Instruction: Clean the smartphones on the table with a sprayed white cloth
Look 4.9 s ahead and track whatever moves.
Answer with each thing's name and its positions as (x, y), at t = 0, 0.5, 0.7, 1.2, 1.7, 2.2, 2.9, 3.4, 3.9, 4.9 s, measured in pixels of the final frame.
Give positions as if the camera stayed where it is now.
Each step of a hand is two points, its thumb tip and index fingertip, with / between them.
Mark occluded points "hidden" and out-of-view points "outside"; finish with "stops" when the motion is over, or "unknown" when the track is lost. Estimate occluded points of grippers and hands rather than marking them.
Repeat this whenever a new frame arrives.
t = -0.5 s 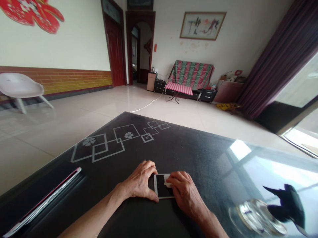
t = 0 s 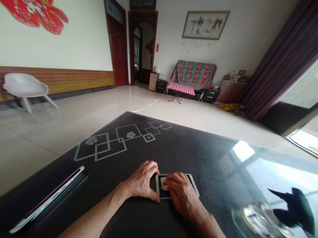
small white cloth: (164, 183) (171, 184) (176, 184) (179, 179) (173, 178) (167, 179) (166, 182) (186, 175) (173, 178) (194, 178)
left hand: (160, 202)/(160, 176) (161, 202)/(160, 176) (165, 203)/(164, 175) (167, 203)/(166, 175) (166, 204)/(165, 175) (162, 200)/(165, 176) (160, 196)/(165, 175) (158, 186)/(165, 172) (159, 189)/(167, 172) (161, 188)/(166, 171)
right hand: (170, 186)/(162, 186) (177, 188)/(169, 187) (183, 188)/(175, 186) (185, 184)/(177, 181) (178, 183)/(171, 181) (172, 186)/(166, 184) (168, 190)/(166, 190) (188, 181)/(184, 178) (176, 185)/(170, 183) (197, 183)/(192, 180)

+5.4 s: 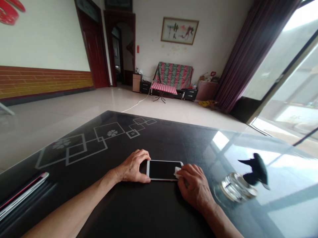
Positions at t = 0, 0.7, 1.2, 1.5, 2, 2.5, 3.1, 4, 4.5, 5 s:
small white cloth: (177, 172) (155, 177) (179, 169) (181, 161) (187, 157) (175, 162) (176, 160) (175, 162) (164, 164) (161, 167)
right hand: (182, 175)/(176, 175) (161, 182)/(153, 180) (182, 172)/(178, 175) (184, 166)/(178, 163) (191, 162)/(186, 158) (181, 166)/(175, 165) (181, 165)/(173, 162) (179, 167)/(172, 164) (167, 169)/(159, 165) (167, 173)/(159, 173)

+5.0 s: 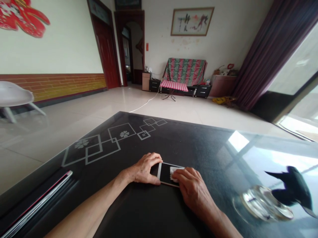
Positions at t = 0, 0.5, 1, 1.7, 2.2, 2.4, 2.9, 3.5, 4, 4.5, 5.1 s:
small white cloth: (173, 173) (172, 167) (162, 170) (162, 172) (162, 176) (162, 179) (176, 175) (162, 167) (189, 171) (197, 179) (192, 173)
left hand: (160, 186)/(165, 164) (157, 183)/(163, 165) (156, 182)/(162, 166) (155, 181)/(162, 166) (155, 180)/(164, 164) (155, 180)/(164, 164) (157, 183)/(165, 164) stops
right hand: (179, 180)/(171, 179) (176, 172)/(169, 170) (166, 174)/(160, 174) (166, 177)/(159, 177) (167, 185)/(160, 184) (167, 187)/(160, 187) (181, 179)/(175, 181) (165, 175)/(159, 174) (193, 176)/(185, 174) (200, 187)/(191, 180) (197, 179)/(188, 176)

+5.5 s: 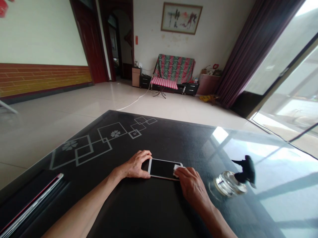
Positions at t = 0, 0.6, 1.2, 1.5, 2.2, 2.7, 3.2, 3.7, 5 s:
white-framed smartphone: (166, 169) (166, 169) (165, 170) (166, 170) (164, 169) (166, 170) (163, 169) (166, 170) (157, 169)
small white cloth: (176, 170) (163, 171) (176, 162) (184, 159) (172, 164) (179, 162) (170, 165) (181, 159) (178, 158)
left hand: (149, 177)/(154, 161) (149, 178)/(154, 161) (148, 177)/(154, 161) (148, 177)/(154, 161) (148, 177)/(154, 161) (147, 177)/(153, 160) (147, 176)/(154, 160) (153, 181)/(160, 161) (156, 181)/(162, 164)
right hand: (179, 176)/(172, 173) (164, 177)/(158, 177) (180, 167)/(173, 165) (188, 164)/(182, 161) (176, 169)/(169, 167) (181, 167)/(174, 164) (172, 171)/(165, 168) (184, 165)/(178, 161) (182, 165)/(175, 161)

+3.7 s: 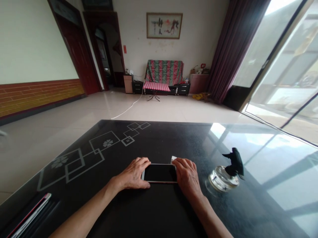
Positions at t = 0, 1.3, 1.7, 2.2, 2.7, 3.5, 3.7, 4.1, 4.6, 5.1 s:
white-framed smartphone: (160, 173) (151, 174) (148, 173) (149, 168) (149, 167) (149, 165) (152, 167) stops
small white cloth: (173, 160) (171, 160) (171, 161) (170, 159) (167, 160) (166, 158) (169, 159) stops
left hand: (148, 187)/(153, 165) (150, 187)/(156, 169) (145, 185)/(152, 167) (148, 178)/(153, 163) (148, 175)/(155, 161) (148, 175)/(155, 161) (151, 177)/(157, 164) stops
right hand: (177, 166)/(171, 163) (175, 166)/(169, 163) (175, 166)/(168, 163) (176, 165)/(169, 161) (171, 167)/(166, 163) (172, 166)/(165, 162) stops

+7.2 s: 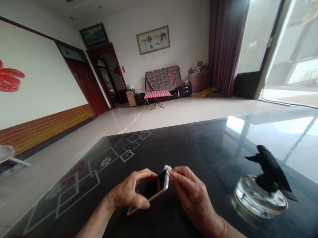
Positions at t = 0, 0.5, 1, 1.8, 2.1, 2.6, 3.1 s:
small white cloth: (168, 170) (166, 177) (168, 170) (168, 172) (168, 173) (168, 173) (170, 170)
left hand: (150, 206)/(159, 185) (148, 199)/(157, 179) (150, 208)/(158, 185) (144, 196)/(155, 179) (144, 197)/(156, 180) (146, 198)/(156, 181) (149, 204)/(159, 185)
right hand: (175, 179)/(167, 174) (173, 186)/(163, 181) (175, 179)/(166, 174) (174, 177)/(168, 174) (173, 179)/(170, 179) (173, 180)/(166, 179) (174, 177)/(169, 176)

